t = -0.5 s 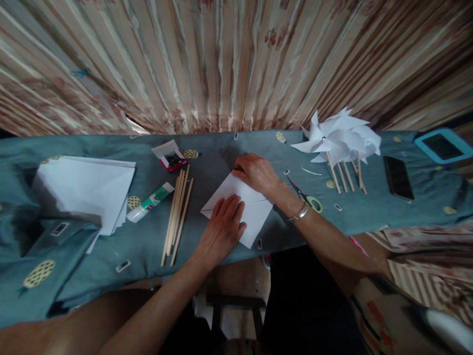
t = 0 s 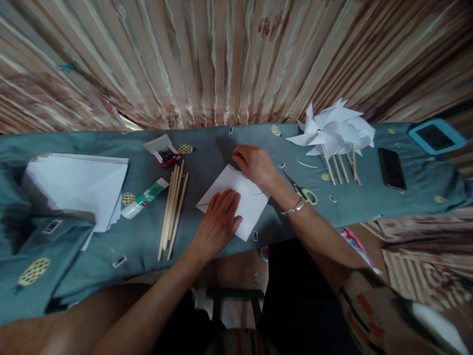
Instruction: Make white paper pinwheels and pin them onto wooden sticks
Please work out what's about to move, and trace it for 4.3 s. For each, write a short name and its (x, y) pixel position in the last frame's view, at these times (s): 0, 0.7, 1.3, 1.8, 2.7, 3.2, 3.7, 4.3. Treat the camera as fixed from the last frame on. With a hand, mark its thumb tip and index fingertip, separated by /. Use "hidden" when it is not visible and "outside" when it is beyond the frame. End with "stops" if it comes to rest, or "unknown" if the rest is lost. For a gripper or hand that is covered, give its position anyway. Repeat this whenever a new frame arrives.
green and white glue stick: (147, 197) (147, 197) (151, 196) (176, 185) (249, 181) (238, 186) (215, 195) (218, 199)
translucent white glue stick cap: (129, 211) (129, 211) (134, 210) (140, 207) (149, 200) stops
left hand: (240, 217)/(242, 197) (221, 210)/(229, 201) (153, 205)/(148, 190) (174, 203)/(171, 188) (162, 199)/(160, 188) (193, 204)/(184, 185) (212, 192)/(214, 186) (216, 196)/(219, 190)
right hand: (235, 159)/(233, 159) (233, 196)/(237, 192) (238, 191)/(238, 190) (229, 189)/(226, 183) (249, 174)/(248, 179) (244, 186)/(238, 181) (238, 196)/(222, 207) (238, 200)/(228, 216)

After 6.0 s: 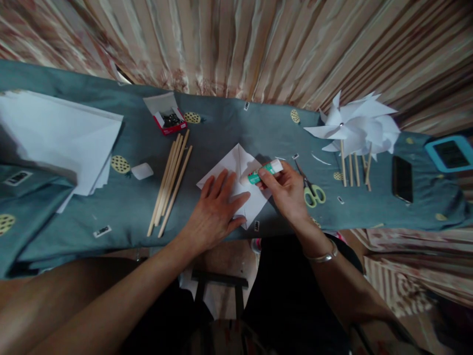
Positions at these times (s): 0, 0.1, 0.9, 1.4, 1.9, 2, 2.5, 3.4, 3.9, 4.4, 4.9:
green and white glue stick: (262, 174) (262, 173) (263, 168) (254, 169) (257, 168) (257, 169) (257, 170) (253, 175) (250, 173) (250, 171) (251, 168)
right hand: (258, 168)/(263, 172) (255, 170)/(263, 172) (254, 168)/(260, 170) (243, 176)/(253, 174) (246, 176)/(255, 175) (247, 176)/(256, 175) (247, 179)/(254, 176) (244, 183)/(249, 178) (239, 182)/(246, 177) (238, 179)/(247, 175) (239, 177)/(249, 174)

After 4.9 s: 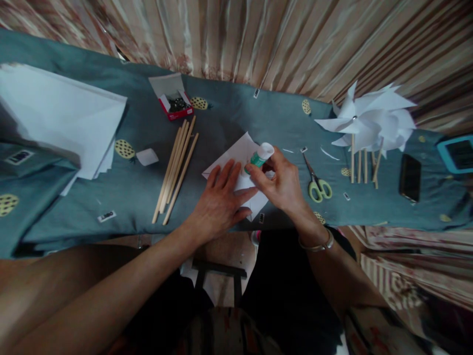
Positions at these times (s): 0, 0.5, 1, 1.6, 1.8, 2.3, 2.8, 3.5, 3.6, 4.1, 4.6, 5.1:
green and white glue stick: (259, 158) (261, 157) (266, 159) (266, 172) (262, 179) (296, 147) (288, 141) (267, 146) (261, 147) (249, 158) (252, 167) (246, 172)
translucent white glue stick cap: (147, 157) (147, 157) (147, 157) (147, 157) (147, 157) (147, 157) (147, 157) (147, 157) (147, 157) (186, 165) (213, 171) (211, 173)
left hand: (247, 212)/(257, 189) (247, 211)/(257, 190) (248, 212)/(257, 190) (247, 210)/(255, 191) (247, 210)/(255, 191) (249, 210)/(258, 188) (159, 181)/(148, 155) (139, 193)/(124, 159) (148, 179)/(135, 145) (195, 174)/(187, 154) (227, 187)/(220, 161) (227, 189)/(220, 165)
right hand: (246, 167)/(256, 164) (248, 165)/(258, 164) (256, 166)/(262, 164) (261, 182)/(259, 170) (260, 189)/(254, 177) (304, 148)/(295, 150) (309, 136)/(293, 142) (277, 146)/(269, 145) (270, 151)/(264, 145) (262, 166)/(255, 150) (276, 164)/(259, 163) (268, 171)/(255, 166)

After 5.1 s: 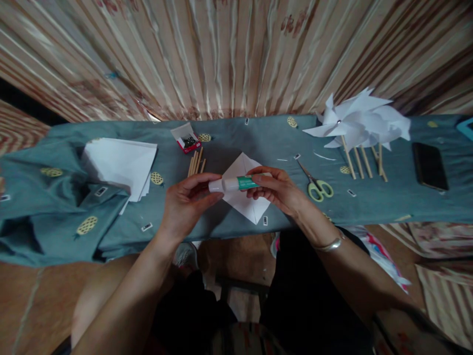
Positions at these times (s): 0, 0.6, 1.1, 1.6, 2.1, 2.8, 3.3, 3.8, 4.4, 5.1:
green and white glue stick: (246, 182) (241, 186) (204, 173) (166, 182) stops
translucent white glue stick cap: (216, 186) (221, 189) (183, 182) (151, 195) stops
left hand: (226, 195)/(219, 179) (227, 197)/(222, 184) (200, 185)/(192, 175) (205, 197)/(203, 184) (244, 216)/(247, 208) (244, 206)/(246, 205) (244, 199)/(245, 202) (242, 199)/(245, 199) stops
right hand: (252, 178)/(247, 177) (246, 182)/(243, 181) (254, 175)/(248, 169) (264, 194)/(257, 192) (265, 199)/(256, 199) (258, 202)/(255, 196) (252, 198)/(252, 199) (252, 191)/(251, 196) (254, 190)/(251, 194) (254, 193)/(244, 190)

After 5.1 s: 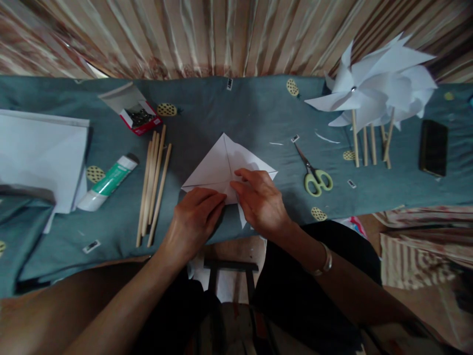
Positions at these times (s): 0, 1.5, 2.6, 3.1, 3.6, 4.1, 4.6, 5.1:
white paper square with diagonal slits: (230, 179) (229, 180) (236, 186) (236, 185) (239, 187) (238, 186) stops
left hand: (223, 202)/(227, 200) (222, 205)/(226, 201) (218, 203)/(228, 193) (228, 199)/(232, 194) (242, 225)/(245, 216) (236, 221)/(238, 218) (235, 225)/(238, 221) (236, 227)/(246, 216)
right hand: (239, 192)/(227, 188) (254, 178)/(242, 167) (266, 183)/(265, 172) (266, 185)/(264, 173) (268, 183)/(267, 176) (270, 197)/(255, 191) (250, 197)/(246, 199) (246, 193)/(243, 197)

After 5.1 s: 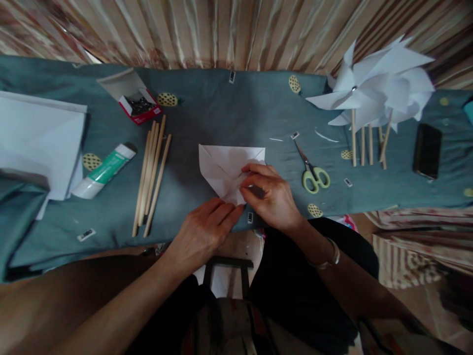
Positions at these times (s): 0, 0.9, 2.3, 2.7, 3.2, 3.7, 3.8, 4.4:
white paper square with diagonal slits: (234, 177) (234, 177) (233, 176) (234, 177) (235, 175) (218, 174) (217, 175) (216, 170)
left hand: (233, 220)/(243, 209) (235, 221)/(243, 210) (237, 217)/(241, 211) (234, 217)/(241, 210) (223, 216)/(238, 202) (169, 183)/(185, 168) (171, 185)/(191, 166) (222, 212)/(223, 213)
right hand: (245, 187)/(240, 191) (241, 187)/(238, 188) (241, 201)/(228, 188) (258, 184)/(242, 164) (255, 149)/(249, 134) (258, 163)/(254, 168) (260, 160)/(254, 157) (253, 157)/(248, 142)

